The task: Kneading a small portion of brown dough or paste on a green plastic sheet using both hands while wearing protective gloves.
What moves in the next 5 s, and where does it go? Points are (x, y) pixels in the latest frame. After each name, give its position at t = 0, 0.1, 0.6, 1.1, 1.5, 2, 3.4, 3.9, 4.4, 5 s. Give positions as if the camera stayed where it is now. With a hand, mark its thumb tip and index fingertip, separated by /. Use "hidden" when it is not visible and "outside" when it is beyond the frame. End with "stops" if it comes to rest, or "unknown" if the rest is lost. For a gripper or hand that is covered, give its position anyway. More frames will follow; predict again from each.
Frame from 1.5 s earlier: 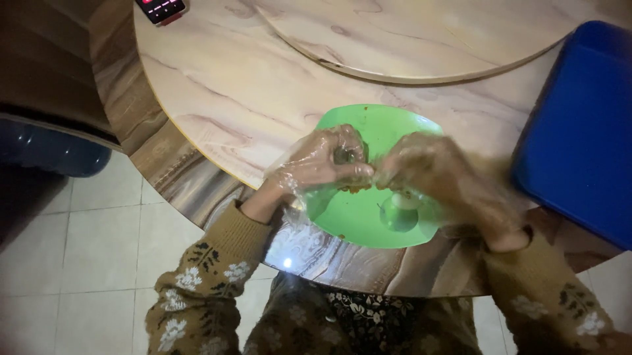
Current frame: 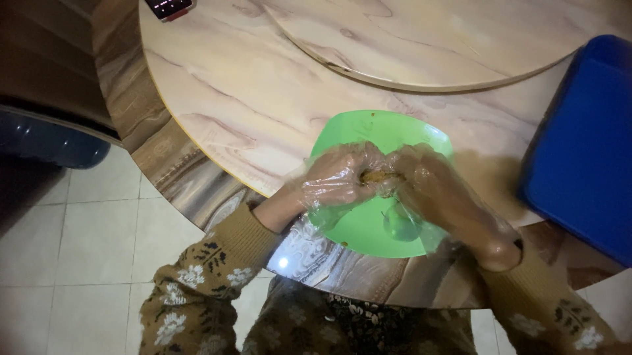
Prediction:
brown dough portion: (375, 177) (374, 177) (375, 178) (376, 178) (375, 178) (375, 177) (373, 176) (372, 176) (367, 180) (354, 190)
left hand: (378, 180)/(387, 170) (378, 179)/(387, 170) (378, 181)/(386, 168) (378, 181)/(388, 169) (376, 181)/(388, 171) (377, 183)/(387, 168) (374, 180)/(383, 169) (373, 183)/(384, 166) (371, 187)/(372, 154) (245, 53)/(252, 55)
right hand: (390, 171)/(390, 178) (391, 172)/(390, 180) (376, 176)/(375, 178) (380, 176)/(378, 180) (385, 172)/(387, 180) (389, 171)/(390, 178) (395, 174)/(391, 171) (397, 176)/(391, 171) (396, 179)/(389, 172) (385, 180)/(380, 176)

